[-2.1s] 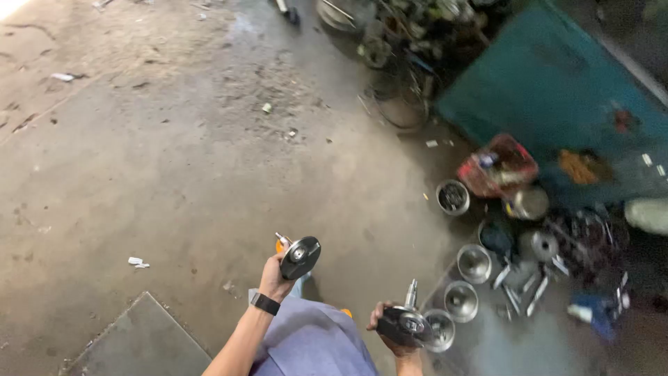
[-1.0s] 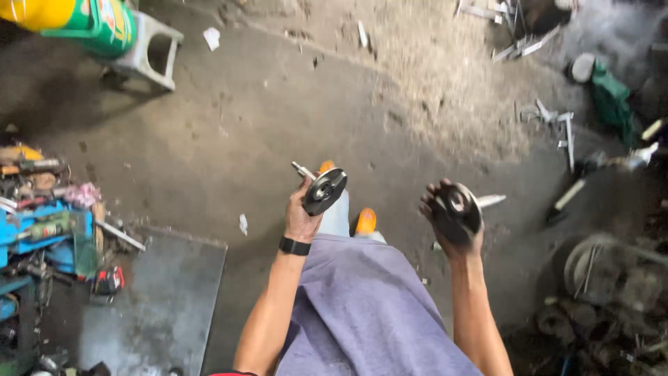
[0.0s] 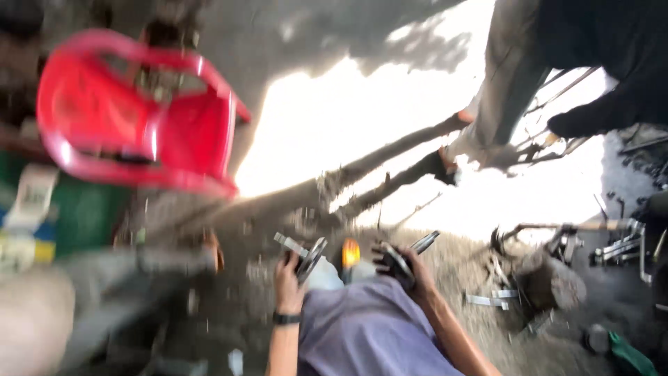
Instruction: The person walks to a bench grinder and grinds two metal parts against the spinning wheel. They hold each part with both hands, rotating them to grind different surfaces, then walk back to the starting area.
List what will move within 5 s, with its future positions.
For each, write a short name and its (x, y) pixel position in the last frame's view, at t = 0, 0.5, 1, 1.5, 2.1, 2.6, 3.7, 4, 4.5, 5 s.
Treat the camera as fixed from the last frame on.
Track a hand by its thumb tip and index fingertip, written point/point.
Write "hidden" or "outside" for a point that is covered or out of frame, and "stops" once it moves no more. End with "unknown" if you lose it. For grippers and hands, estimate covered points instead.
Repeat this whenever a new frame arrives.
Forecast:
metal crankshaft half (disc with shaft): (309, 258) (287, 58) outside outside outside outside outside outside outside outside
metal crankshaft half (disc with shaft): (400, 263) (366, 44) outside outside outside outside outside stops
left hand: (300, 265)/(298, 249) (283, 35)/(285, 37) outside outside outside outside outside outside outside outside
right hand: (402, 251)/(381, 249) (379, 39)/(363, 40) outside outside outside outside outside outside outside outside

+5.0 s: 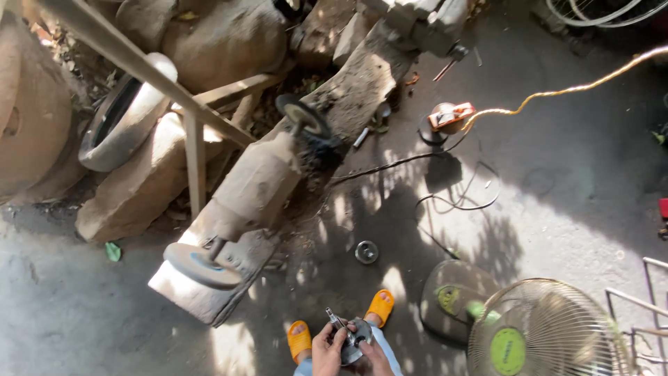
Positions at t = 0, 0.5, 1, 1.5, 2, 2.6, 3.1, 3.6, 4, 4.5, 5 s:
metal crankshaft half (disc with shaft): (350, 338) (411, 302) (383, 230) (349, 149) (357, 172) (353, 164) (349, 144) (359, 170) (352, 144) (360, 173) (352, 140)
left hand: (344, 329)/(346, 321) (406, 287)/(403, 290) (367, 236)/(364, 220) (338, 160)/(334, 152) (336, 186)/(340, 165) (335, 177)/(336, 161) (340, 158)/(335, 150) (338, 182)/(340, 162) (339, 159)/(338, 155) (340, 187)/(344, 169) (342, 154)/(340, 152)
right hand: (367, 340)/(355, 319) (420, 301)/(414, 289) (399, 220)/(389, 226) (360, 134)/(352, 140) (374, 162)/(363, 168) (368, 154)/(359, 161) (365, 130)/(362, 138) (376, 161)/(364, 166) (361, 127)/(350, 134) (376, 157)/(361, 165) (361, 123)/(351, 132)

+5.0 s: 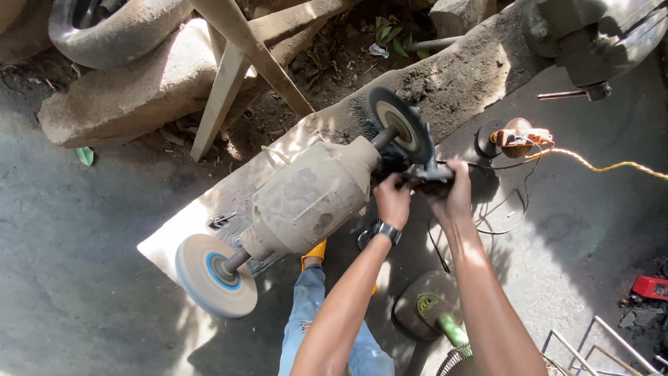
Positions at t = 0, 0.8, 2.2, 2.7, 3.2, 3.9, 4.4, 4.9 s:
metal crankshaft half (disc with shaft): (430, 174) (417, 177) (435, 230) (427, 223) (445, 248) (444, 151) (446, 162) (444, 158)
left hand: (408, 182)/(405, 176) (405, 189)/(401, 182) (416, 242)/(425, 221) (405, 235)/(405, 215) (436, 260)/(430, 256) (428, 170)/(419, 171) (429, 174)/(418, 175) (424, 174)/(415, 172)
right hand: (454, 164)/(434, 167) (442, 164)/(428, 165) (453, 218)/(438, 221) (445, 210)/(435, 210) (442, 272)/(450, 241) (444, 172)/(450, 154) (443, 177)/(446, 161) (445, 172)/(452, 168)

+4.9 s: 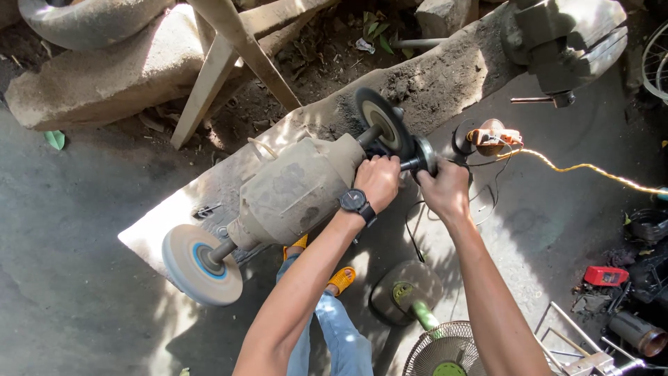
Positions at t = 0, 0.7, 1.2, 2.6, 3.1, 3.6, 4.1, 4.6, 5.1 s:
metal crankshaft half (disc with shaft): (422, 158) (425, 157) (406, 235) (396, 179) (410, 181) (392, 185) (379, 177) (416, 217) (407, 170)
left hand: (402, 172)/(394, 170) (409, 166)/(398, 171) (384, 217)/(381, 225) (385, 182)/(381, 182) (395, 187)/(389, 183) (379, 197)/(369, 181) (371, 192)/(372, 189) (386, 216)/(389, 201) (379, 179)/(390, 177)
right hand: (422, 171)/(429, 167) (420, 171)/(425, 157) (414, 242)/(411, 235) (400, 176)/(404, 180) (408, 188)/(402, 193) (387, 194)/(383, 203) (378, 187)/(378, 192) (413, 236)/(417, 215) (394, 183)/(400, 172)

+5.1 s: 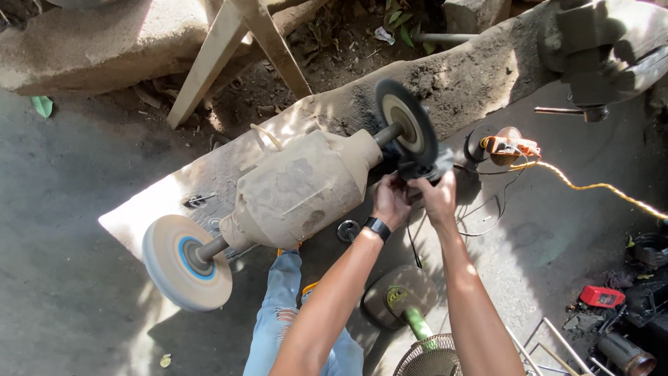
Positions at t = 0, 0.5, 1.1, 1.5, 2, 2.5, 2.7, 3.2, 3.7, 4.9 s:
metal crankshaft half (disc with shaft): (428, 167) (456, 181) (439, 203) (440, 165) (438, 213) (426, 165) (438, 187) (418, 172) (441, 169) (436, 205)
left hand: (395, 174)/(407, 173) (417, 193)/(432, 189) (411, 204)/(426, 199) (404, 173)/(411, 172) (413, 209)/(430, 210) (419, 170)/(420, 165) (431, 193)/(429, 184) (429, 199)/(419, 185) (450, 189)/(442, 172) (401, 185)/(417, 188)
right hand: (415, 181)/(422, 169) (446, 206)/(451, 186) (425, 220)/(431, 201) (418, 179)/(423, 173) (461, 228)/(448, 205) (460, 162)/(435, 153) (469, 185)/(442, 170) (428, 181)/(425, 170) (455, 169)/(447, 160) (472, 212)/(445, 196)

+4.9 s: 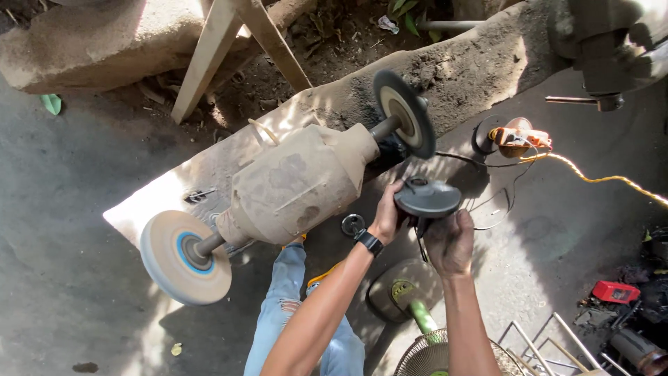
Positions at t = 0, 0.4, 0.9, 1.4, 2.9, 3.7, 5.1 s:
metal crankshaft half (disc with shaft): (428, 198) (419, 192) (417, 156) (414, 198) (427, 232) (397, 234) (410, 211)
left hand: (394, 178)/(411, 181) (387, 190)/(402, 187) (391, 153)/(399, 157) (392, 194)/(405, 190) (411, 233)/(404, 206) (388, 234)/(392, 229) (393, 205)/(392, 209)
right hand: (461, 206)/(435, 189) (408, 205)/(415, 189) (394, 164)/(413, 146) (422, 211)/(420, 195) (453, 227)/(431, 214) (441, 238)/(430, 234) (426, 210)/(427, 208)

